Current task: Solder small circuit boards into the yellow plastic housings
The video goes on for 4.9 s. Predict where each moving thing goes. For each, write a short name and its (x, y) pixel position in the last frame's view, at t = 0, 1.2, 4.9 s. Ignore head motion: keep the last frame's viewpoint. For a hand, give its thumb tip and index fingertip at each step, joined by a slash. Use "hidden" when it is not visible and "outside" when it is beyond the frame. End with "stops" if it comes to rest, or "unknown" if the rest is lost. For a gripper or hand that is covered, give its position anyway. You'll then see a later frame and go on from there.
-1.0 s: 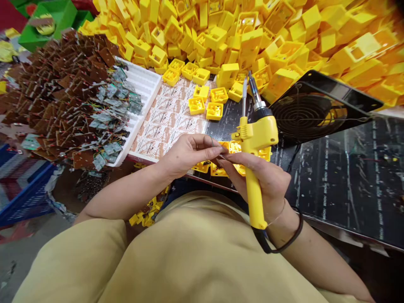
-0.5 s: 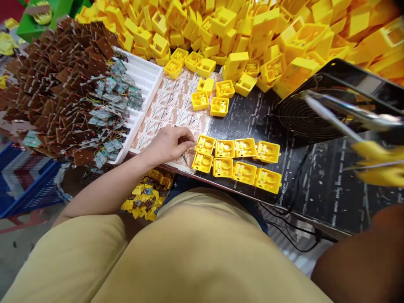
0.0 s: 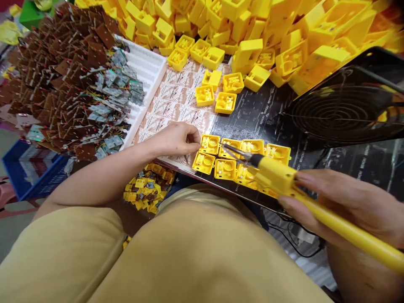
yellow soldering gun: (278, 177) (271, 167) hidden
left hand: (194, 146)/(196, 147) (197, 147)/(197, 147) (215, 147)/(216, 150)
right hand: (284, 196)/(298, 177) (259, 190)/(271, 188) unknown

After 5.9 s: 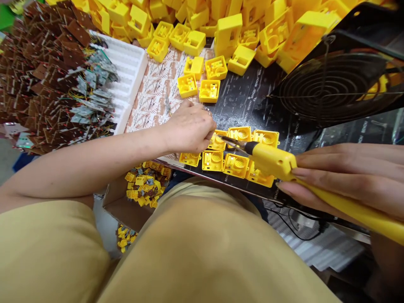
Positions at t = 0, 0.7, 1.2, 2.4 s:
yellow soldering gun: (275, 162) (284, 158) (291, 155) (269, 161)
left hand: (203, 138)/(200, 143) (188, 89)/(188, 98) (204, 129)/(206, 132) (203, 132)/(202, 134)

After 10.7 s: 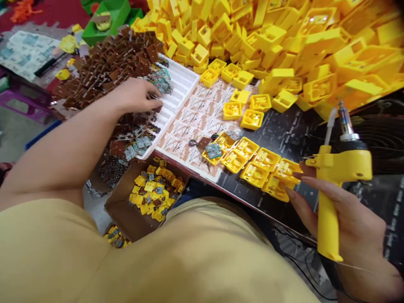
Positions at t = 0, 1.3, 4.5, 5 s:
yellow soldering gun: (335, 168) (348, 175) hidden (331, 204)
right hand: (284, 191)/(301, 174) (301, 190)/(307, 187) unknown

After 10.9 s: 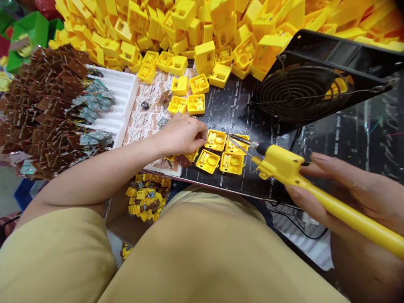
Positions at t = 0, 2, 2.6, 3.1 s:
yellow soldering gun: (282, 164) (273, 156) (281, 158) (277, 153)
small circuit board with wires: (164, 123) hidden (180, 128) (164, 125)
left hand: (198, 140)/(200, 143) (194, 122)/(183, 130) (193, 136)/(189, 116) (206, 136)/(207, 139)
right hand: (285, 185)/(303, 156) (273, 174)/(287, 148) (283, 173)/(292, 149) (276, 171)/(297, 147)

